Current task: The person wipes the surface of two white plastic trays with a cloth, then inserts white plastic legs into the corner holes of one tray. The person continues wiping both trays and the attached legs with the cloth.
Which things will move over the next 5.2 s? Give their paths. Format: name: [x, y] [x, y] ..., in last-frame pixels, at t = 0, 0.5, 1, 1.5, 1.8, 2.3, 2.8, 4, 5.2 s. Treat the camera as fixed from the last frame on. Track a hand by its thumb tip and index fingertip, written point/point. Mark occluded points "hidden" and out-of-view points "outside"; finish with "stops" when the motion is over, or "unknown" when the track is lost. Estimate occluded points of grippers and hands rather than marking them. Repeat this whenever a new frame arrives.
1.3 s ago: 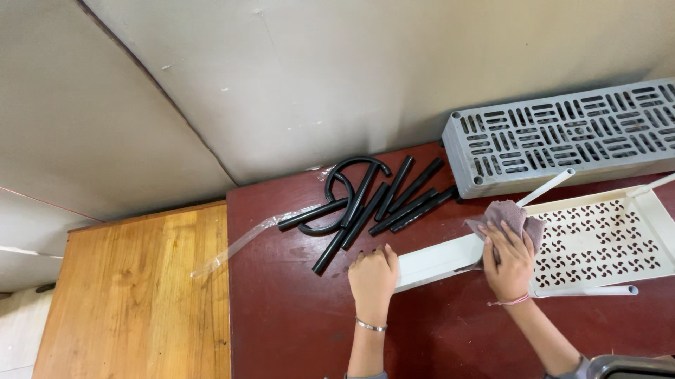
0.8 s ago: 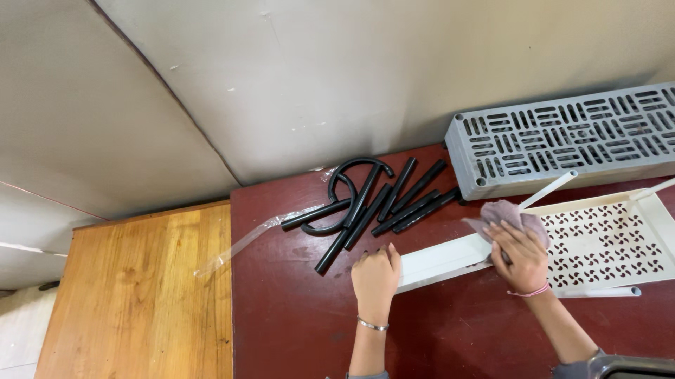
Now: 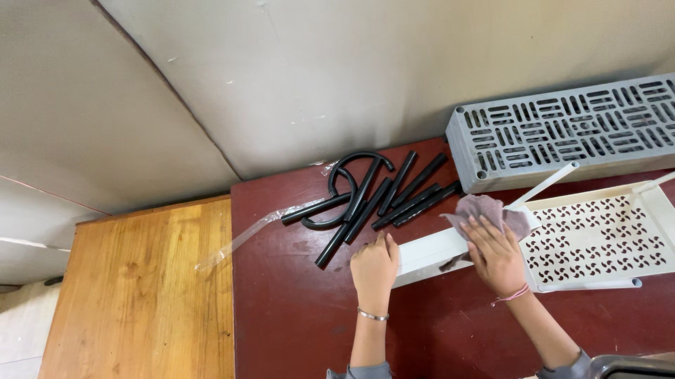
white perforated plastic tray without legs: [448, 251] [447, 250] [463, 244] [461, 245] [462, 243] [463, 243] [463, 244] [461, 241] [464, 247]
grayish-purple cloth: [485, 221] [476, 231] [498, 224] [503, 228] [480, 227] [498, 227] [497, 228] [505, 221] [481, 227]
left hand: [388, 237]/[383, 236] [391, 233]/[385, 247] [421, 223]/[412, 247] [420, 221]/[411, 240] stops
right hand: [468, 241]/[463, 222] [453, 251]/[446, 230] [470, 242]/[467, 219] [474, 242]/[475, 217] [464, 251]/[460, 226] [478, 250]/[478, 226] [479, 253]/[475, 228] [479, 240]/[479, 219] [454, 239]/[448, 222]

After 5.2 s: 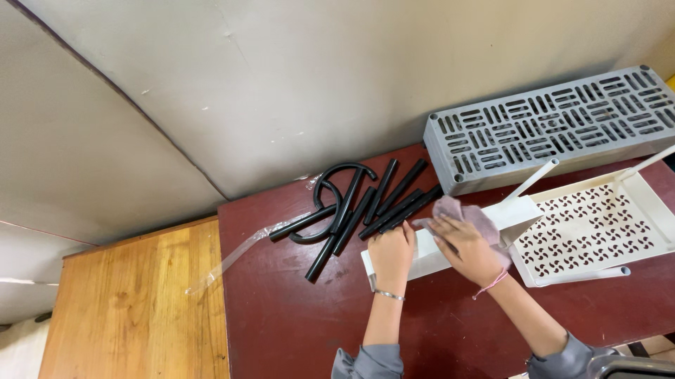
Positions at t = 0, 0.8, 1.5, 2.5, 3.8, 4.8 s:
white perforated plastic tray without legs: [451, 244] [452, 242] [455, 243] [455, 244] [470, 263] [478, 296]
grayish-purple cloth: [466, 223] [468, 235] [479, 236] [462, 232] [483, 277] [476, 300]
left hand: [405, 222]/[402, 240] [407, 224]/[404, 244] [408, 225]/[403, 245] [416, 228]/[407, 245] [430, 277]/[425, 261] [437, 329]/[438, 313]
right hand: [441, 238]/[434, 222] [473, 194]/[485, 200] [474, 217]/[475, 207] [456, 247]/[450, 222] [477, 238]/[483, 235] [484, 334]/[481, 296]

